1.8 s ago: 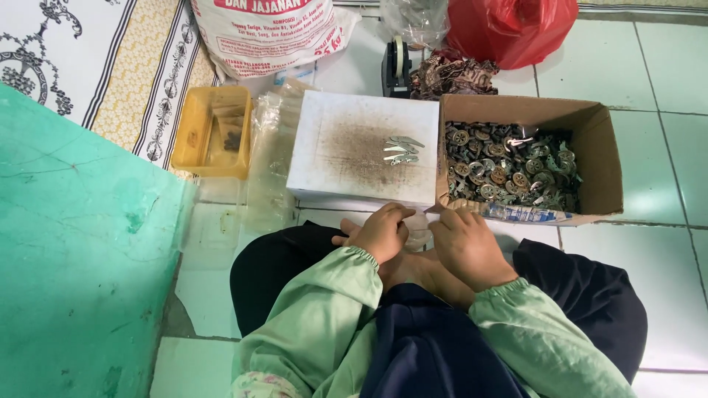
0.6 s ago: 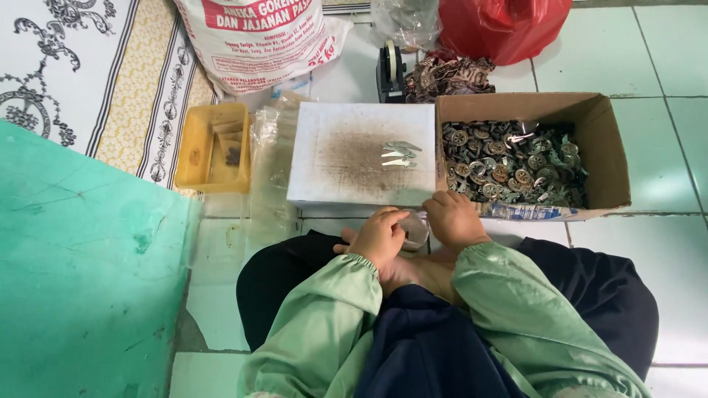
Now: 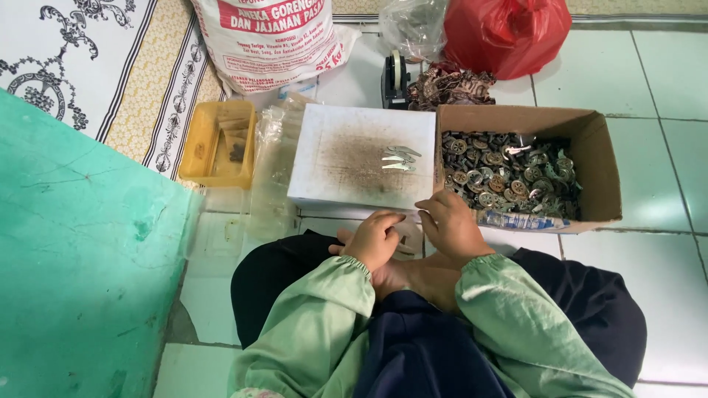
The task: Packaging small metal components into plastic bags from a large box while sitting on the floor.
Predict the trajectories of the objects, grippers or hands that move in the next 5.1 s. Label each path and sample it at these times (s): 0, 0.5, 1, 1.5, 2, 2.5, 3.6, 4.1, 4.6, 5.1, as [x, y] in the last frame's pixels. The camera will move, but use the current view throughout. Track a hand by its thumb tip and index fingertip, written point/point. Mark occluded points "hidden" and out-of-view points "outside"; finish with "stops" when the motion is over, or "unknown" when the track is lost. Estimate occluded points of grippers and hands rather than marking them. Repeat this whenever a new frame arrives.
small clear plastic bag: [408, 238] [414, 224] [415, 225] [410, 230] [410, 234] [411, 232] [407, 218] [413, 225] [412, 218] [409, 223]
flat silver metal piece: [394, 158] [394, 158] [394, 158] [394, 158] [394, 158] [394, 158] [409, 181] hidden hidden hidden
flat silver metal piece: hidden hidden [399, 157] [399, 157] [399, 157] [399, 157] [399, 157] [399, 157] [396, 175] [417, 194]
left hand: [393, 228]/[404, 216] [399, 218]/[409, 210] [400, 219]/[411, 210] [396, 222]/[406, 211] [394, 226]/[403, 216] [397, 223]/[405, 212] [392, 213]/[406, 203] stops
right hand: [422, 211]/[417, 204] [407, 186]/[414, 169] [407, 185]/[410, 177] [412, 208]/[416, 203] [438, 231]/[436, 228] [421, 201]/[418, 196] [424, 185]/[422, 183] [422, 193]/[419, 189] [412, 182]/[414, 176] [430, 204]/[429, 198]

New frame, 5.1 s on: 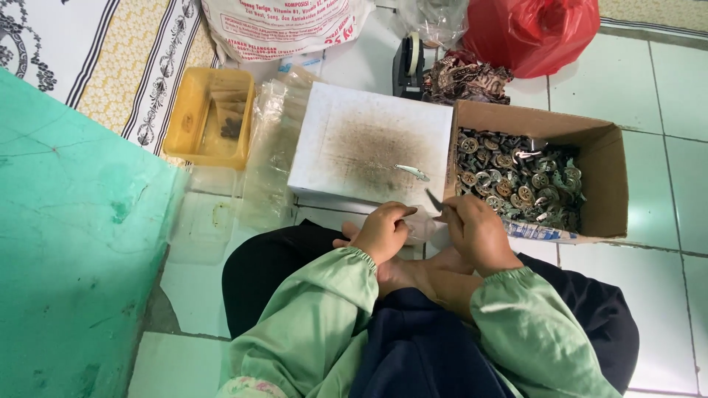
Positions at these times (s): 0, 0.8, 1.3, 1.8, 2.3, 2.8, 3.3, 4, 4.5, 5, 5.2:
small clear plastic bag: [419, 228] [418, 231] [417, 236] [414, 246] [429, 255] [450, 268] [459, 300] [407, 170] [400, 175] [398, 171] [399, 166]
flat silver metal piece: [413, 171] [408, 177] [431, 205] hidden hidden hidden hidden hidden hidden hidden hidden
left hand: [403, 221]/[414, 211] [403, 226]/[415, 216] [402, 228]/[413, 216] [407, 239]/[417, 227] [409, 230]/[431, 226] [424, 238]/[442, 240] [450, 270]/[433, 264] [393, 212]/[387, 210] [385, 227]/[384, 226] [392, 215]/[387, 213] [393, 193]/[402, 183]
right hand: [444, 209]/[443, 203] [410, 210]/[413, 188] [445, 210]/[440, 205] [423, 248]/[425, 247] [447, 252]/[452, 248] [473, 265]/[475, 262] [487, 252]/[488, 246] [430, 213]/[427, 213] [417, 232]/[414, 214] [403, 244]/[406, 227] [411, 224]/[412, 199]

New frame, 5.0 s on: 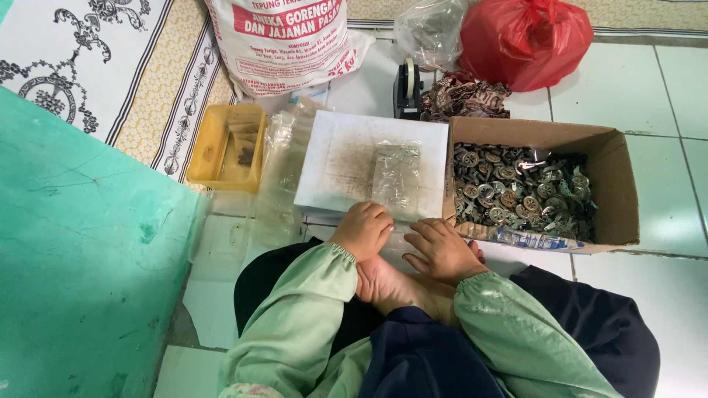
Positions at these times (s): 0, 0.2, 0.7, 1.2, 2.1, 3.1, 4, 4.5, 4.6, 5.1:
left hand: [392, 227]/[388, 225] [393, 206]/[401, 196] [400, 226]/[402, 188] [382, 222]/[383, 218] [383, 219]/[379, 218] [392, 215]/[398, 192] [395, 229]/[398, 201] [378, 197]/[373, 189] [385, 196]/[382, 190] [382, 186]/[382, 181]
right hand: [406, 255]/[407, 238] [412, 235]/[411, 211] [402, 236]/[401, 198] [416, 235]/[411, 221] [424, 217]/[424, 220] [414, 210]/[418, 201] [400, 235]/[409, 198] [423, 193]/[427, 179] [418, 191]/[422, 175] [417, 189]/[420, 188]

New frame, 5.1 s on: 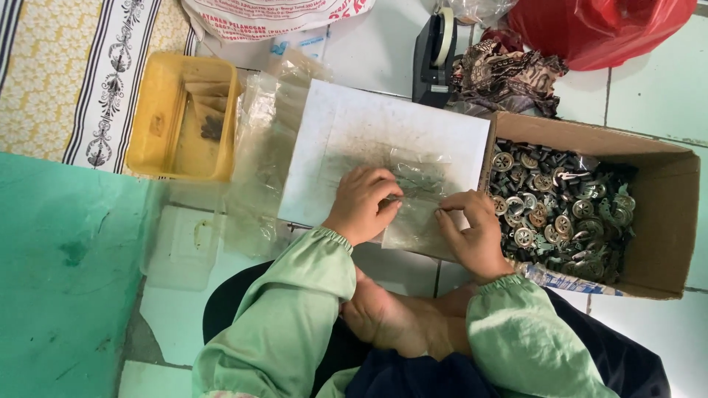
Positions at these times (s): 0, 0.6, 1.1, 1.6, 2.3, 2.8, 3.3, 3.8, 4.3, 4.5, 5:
left hand: [394, 201]/[395, 196] [395, 200]/[402, 182] [402, 251]/[399, 239] [405, 216]/[416, 178] [404, 217]/[415, 178] [403, 218]/[416, 180] [405, 219]/[416, 179] [405, 233]/[419, 201] [406, 239]/[409, 204] [405, 238]/[409, 203] [389, 244]/[385, 237]
right hand: [439, 210]/[443, 212] [447, 208]/[445, 197] [439, 209]/[438, 199] [414, 219]/[426, 177] [412, 219]/[420, 178] [411, 219]/[420, 177] [412, 218]/[421, 176] [409, 214]/[419, 176] [417, 220]/[426, 183] [398, 267]/[409, 219] [409, 252]/[412, 213]

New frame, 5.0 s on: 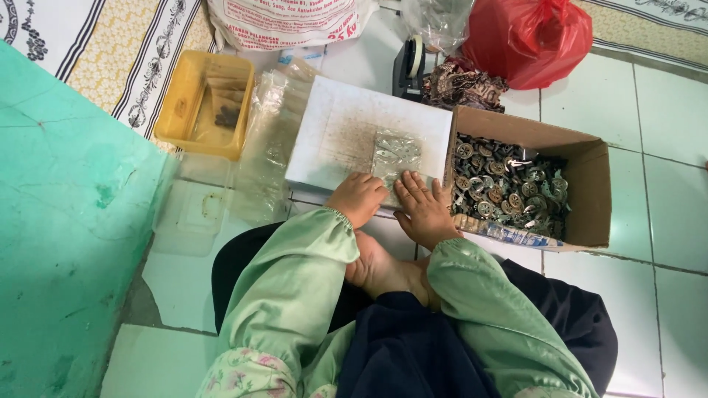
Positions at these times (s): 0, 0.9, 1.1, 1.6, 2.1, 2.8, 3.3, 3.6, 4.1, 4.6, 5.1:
left hand: [379, 205]/[376, 199] [384, 204]/[377, 204] [383, 196]/[382, 195] [381, 187]/[379, 181] [386, 203]/[384, 192] [383, 187]/[388, 174] [381, 174]/[381, 171] [382, 170]/[385, 166] [403, 206]/[402, 167] [393, 211]/[399, 169] [387, 211]/[399, 167]
right hand: [395, 217]/[396, 182] [405, 204]/[401, 200] [409, 198]/[404, 191] [407, 194]/[411, 180] [405, 188]/[407, 181] [410, 188]/[408, 178] [409, 180]/[412, 170] [408, 175]/[410, 168] [416, 171]/[414, 161] [387, 208]/[402, 166] [386, 207]/[402, 163]

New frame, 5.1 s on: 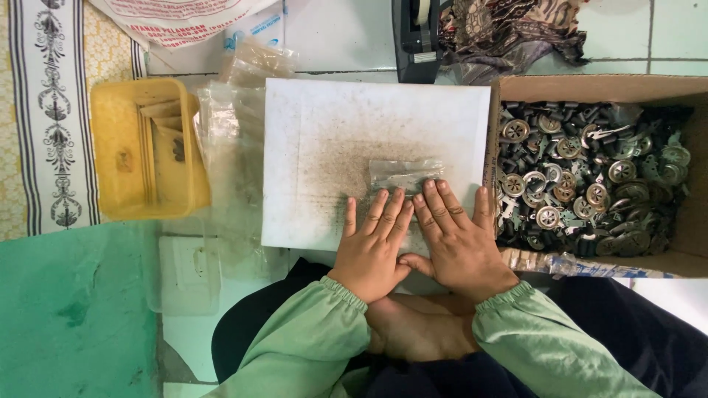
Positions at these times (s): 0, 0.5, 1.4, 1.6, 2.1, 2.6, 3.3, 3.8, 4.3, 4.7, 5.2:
left hand: [402, 260]/[412, 203] [402, 253]/[411, 201] [392, 258]/[406, 207] [388, 257]/[407, 206] [391, 256]/[413, 214] [404, 256]/[418, 218] [410, 261]/[425, 219] [413, 261]/[424, 218] [415, 262]/[426, 218] [413, 257]/[425, 218] [409, 258]/[418, 215]
right hand: [399, 262]/[414, 196] [397, 256]/[416, 192] [405, 255]/[419, 195] [405, 259]/[416, 197] [412, 262]/[416, 205] [430, 261]/[432, 201] [425, 49]/[424, 55] [433, 44]/[431, 53] [434, 69]/[444, 51] [426, 85]/[442, 64] [449, 70]/[465, 57]

